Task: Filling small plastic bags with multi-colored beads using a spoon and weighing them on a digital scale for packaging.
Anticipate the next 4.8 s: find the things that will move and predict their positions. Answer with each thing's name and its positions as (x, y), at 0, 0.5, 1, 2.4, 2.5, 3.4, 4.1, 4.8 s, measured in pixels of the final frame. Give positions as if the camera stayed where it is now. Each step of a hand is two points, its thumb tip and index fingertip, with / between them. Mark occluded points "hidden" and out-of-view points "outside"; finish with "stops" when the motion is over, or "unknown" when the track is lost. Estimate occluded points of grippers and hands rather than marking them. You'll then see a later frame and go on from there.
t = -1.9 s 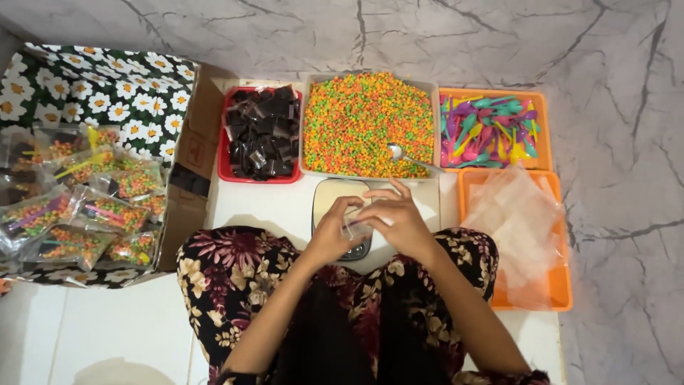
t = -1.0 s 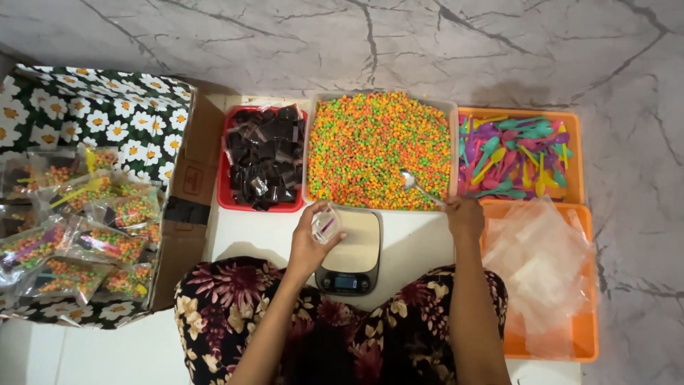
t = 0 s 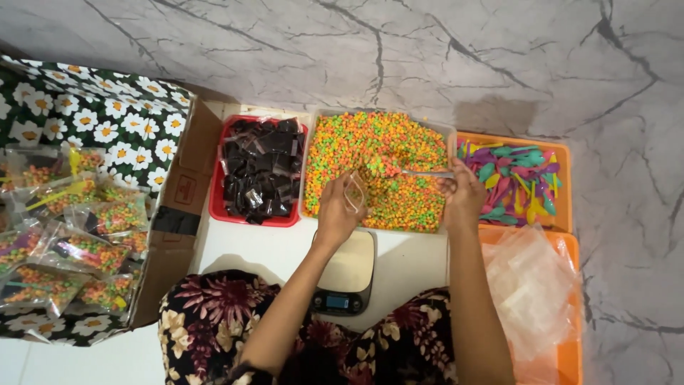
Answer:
small clear plastic bag with purple spoon inside: (355, 195) (368, 194) (330, 196) (336, 187) (329, 190) (368, 184) (346, 224) (340, 261)
metal spoon: (411, 172) (393, 185) (411, 206) (423, 194) (410, 199) (407, 178) (419, 213) (414, 204)
left hand: (369, 212)/(351, 177) (383, 206)/(366, 166) (357, 204)/(329, 175) (350, 183)/(334, 149) (340, 185)/(327, 152) (385, 203)/(368, 159) (348, 223)/(340, 201) (242, 265)/(234, 250)
right hand: (460, 169)/(457, 160) (410, 181)/(412, 158) (429, 203)/(433, 192) (438, 195)/(441, 187) (427, 197)/(429, 189) (434, 182)/(439, 161) (423, 225)/(438, 203) (363, 260)/(368, 259)

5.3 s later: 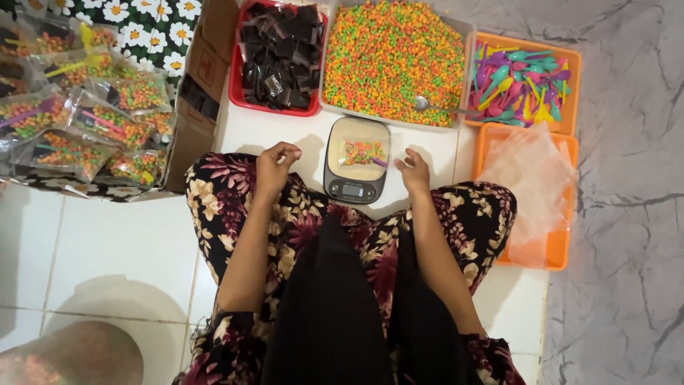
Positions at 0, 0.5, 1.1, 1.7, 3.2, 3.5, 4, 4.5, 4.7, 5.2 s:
small clear plastic bag with purple spoon inside: (364, 154) (364, 154) (364, 154) (348, 114) (319, 87) (350, 101) (390, 117) (393, 116) (392, 119) (388, 125)
dark brown sachet: hidden hidden hidden hidden (324, 81) (358, 95) (395, 113) hidden hidden hidden
left hand: (300, 154)/(299, 153) (297, 150)/(298, 161) (299, 150)/(299, 156) (287, 133)/(284, 118) (319, 67)/(314, 64) (356, 82)/(350, 78) (388, 113)/(380, 107) (393, 119)/(384, 117) (392, 126)/(378, 127) (388, 131)/(382, 106)
right hand: (395, 160)/(409, 150) (404, 155)/(415, 148) (396, 163)/(405, 159) (374, 118)/(376, 113) (341, 87)/(334, 87) (374, 106)/(368, 106) (408, 119)/(405, 116) (410, 125)/(405, 123) stops

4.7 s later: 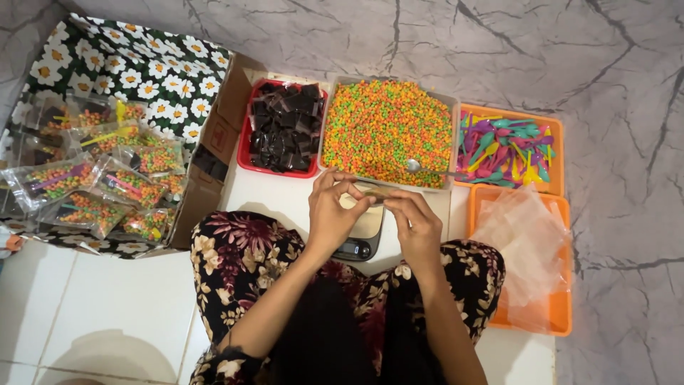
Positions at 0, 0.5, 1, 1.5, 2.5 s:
small clear plastic bag with purple spoon inside: (374, 195) (371, 200) (348, 211) (353, 229) (330, 208)
dark brown sachet: hidden hidden (350, 208) (362, 221) (336, 206)
left hand: (375, 201)/(362, 202) (371, 206)/(366, 182) (345, 200)/(351, 192) (359, 217)/(357, 205) (316, 203)/(317, 196)
right hand: (391, 202)/(384, 202) (387, 202)/(382, 201) (364, 216)/(360, 201) (372, 215)/(374, 196) (378, 206)/(389, 177)

